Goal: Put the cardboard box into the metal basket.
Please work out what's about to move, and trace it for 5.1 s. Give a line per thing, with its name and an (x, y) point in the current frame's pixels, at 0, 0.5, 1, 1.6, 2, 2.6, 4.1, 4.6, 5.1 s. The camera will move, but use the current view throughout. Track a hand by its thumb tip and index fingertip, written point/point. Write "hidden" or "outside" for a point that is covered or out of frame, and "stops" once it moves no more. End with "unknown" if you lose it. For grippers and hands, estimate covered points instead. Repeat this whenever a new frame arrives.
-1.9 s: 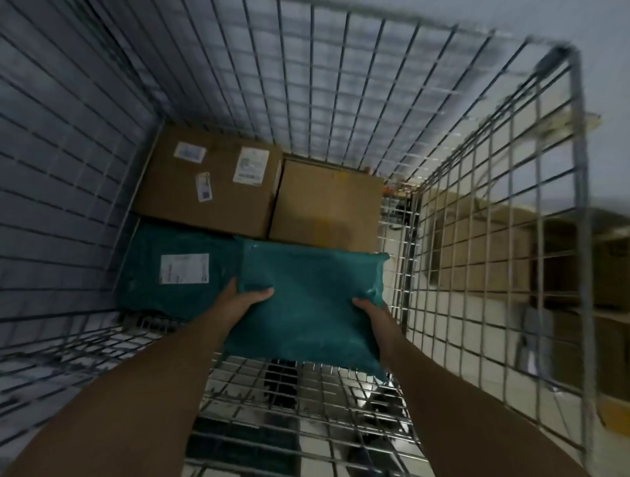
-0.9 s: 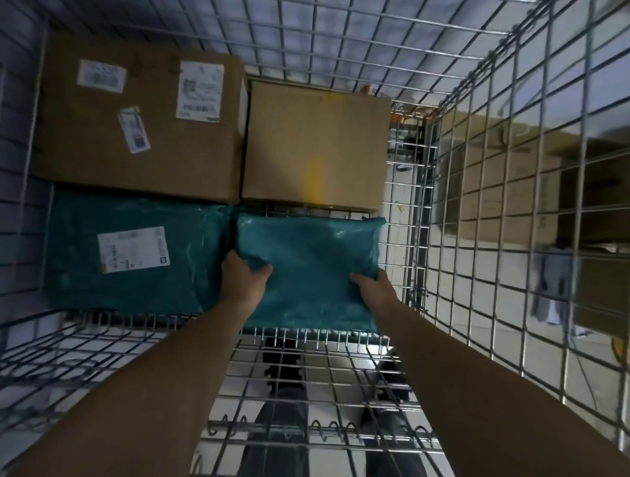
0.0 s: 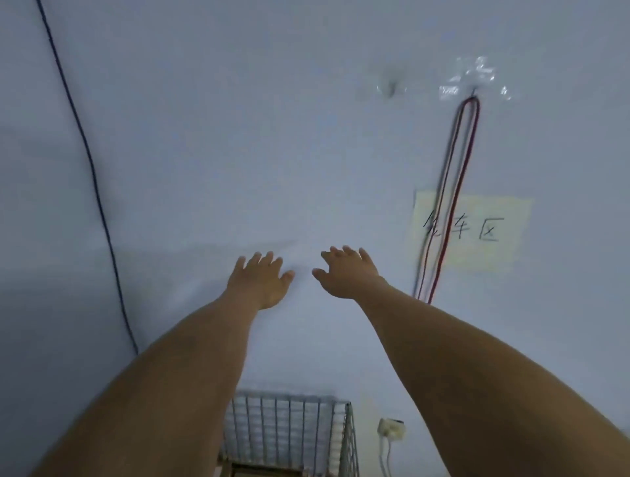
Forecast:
cardboard box with appliance drawing: outside outside outside outside outside outside outside (504, 408) outside
left hand: (290, 269)/(278, 254) (413, 149)/(390, 133) (604, 191)/(557, 172) (531, 351)/(498, 343) outside outside outside (492, 403)/(469, 411) outside/(594, 189)
right hand: (316, 266)/(325, 248) (475, 161)/(484, 140) outside (568, 358)/(561, 348) outside outside outside (565, 452)/(552, 437) outside

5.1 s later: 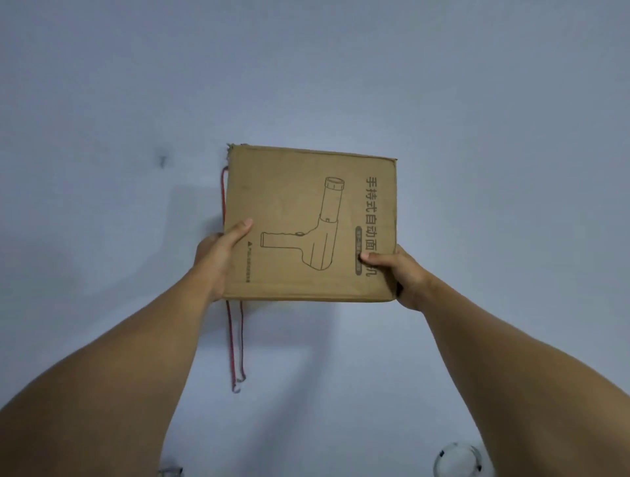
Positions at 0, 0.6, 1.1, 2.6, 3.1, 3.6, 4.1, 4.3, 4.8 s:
cardboard box with appliance drawing: (311, 224) (154, 101) outside outside outside outside outside stops
left hand: (253, 219)/(250, 234) (24, 77)/(53, 115) outside outside outside outside (41, 458)/(48, 438) (41, 352)/(48, 332) (72, 196)/(86, 180)
right hand: (359, 261)/(360, 249) (233, 83)/(230, 125) (10, 158)/(34, 192) outside outside outside (85, 447)/(112, 425) (82, 343)/(113, 324) (104, 193)/(147, 174)

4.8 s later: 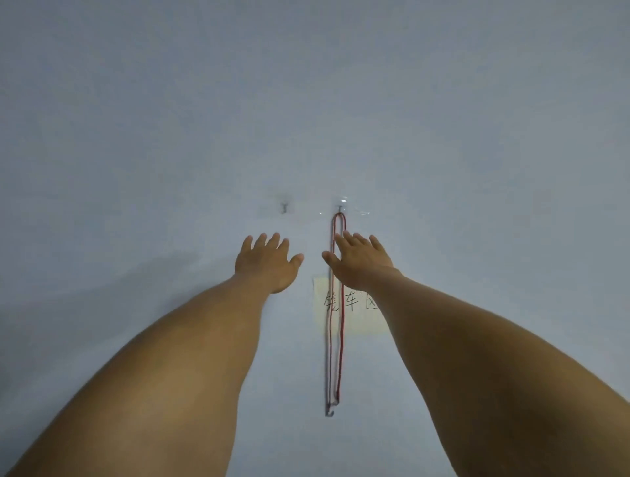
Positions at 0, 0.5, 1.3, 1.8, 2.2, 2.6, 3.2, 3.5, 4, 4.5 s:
flat cardboard box with handwriting: hidden hidden outside outside outside outside outside (507, 416) (543, 252) (522, 193)
left hand: (298, 252)/(285, 235) (496, 259)/(467, 242) (522, 332)/(496, 320) outside outside outside outside (498, 423)/(482, 422) (527, 259)/(504, 256) (506, 202)/(463, 195)
right hand: (327, 249)/(339, 230) (546, 258)/(549, 238) (562, 333)/(562, 320) outside outside outside outside (520, 428)/(519, 414) (551, 261)/(547, 245) (538, 211)/(530, 189)

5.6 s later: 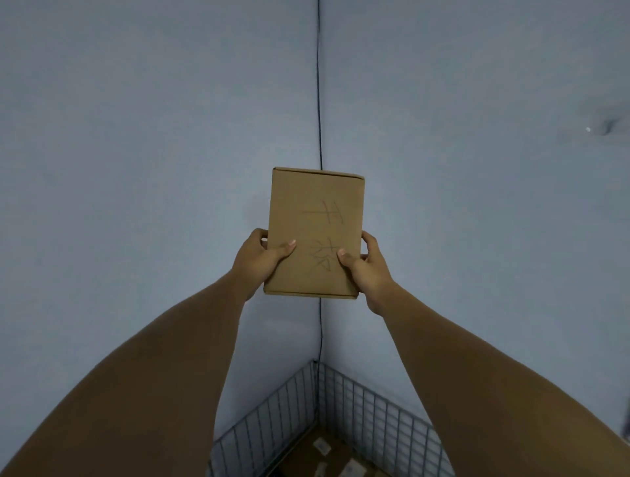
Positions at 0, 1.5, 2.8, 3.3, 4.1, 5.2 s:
flat cardboard box with handwriting: (315, 233) (316, 444) hidden hidden hidden hidden
left hand: (295, 237)/(279, 235) (308, 456)/(303, 441) (563, 272)/(547, 252) unknown
right hand: (341, 250)/(356, 232) (313, 468)/(328, 466) outside unknown

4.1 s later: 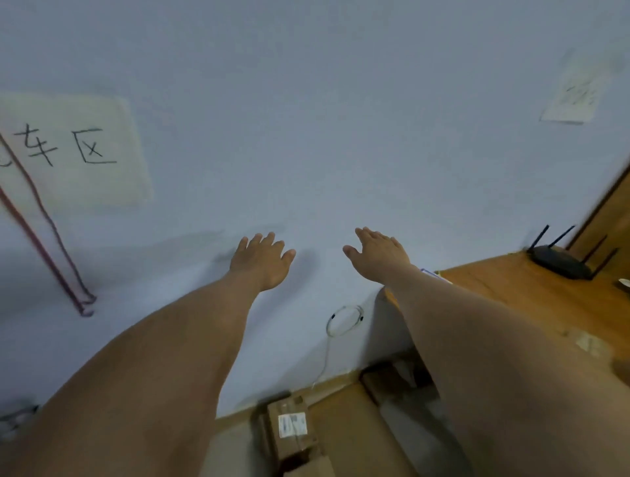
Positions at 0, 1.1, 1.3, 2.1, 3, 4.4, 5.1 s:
taped cardboard box with printed stamp: (311, 469) outside outside (378, 223) hidden outside outside
left hand: (290, 249)/(280, 239) outside (310, 473)/outside (332, 222)/(306, 211) unknown
right hand: (347, 244)/(359, 226) outside (326, 476)/(331, 476) (346, 221)/(347, 207) unknown

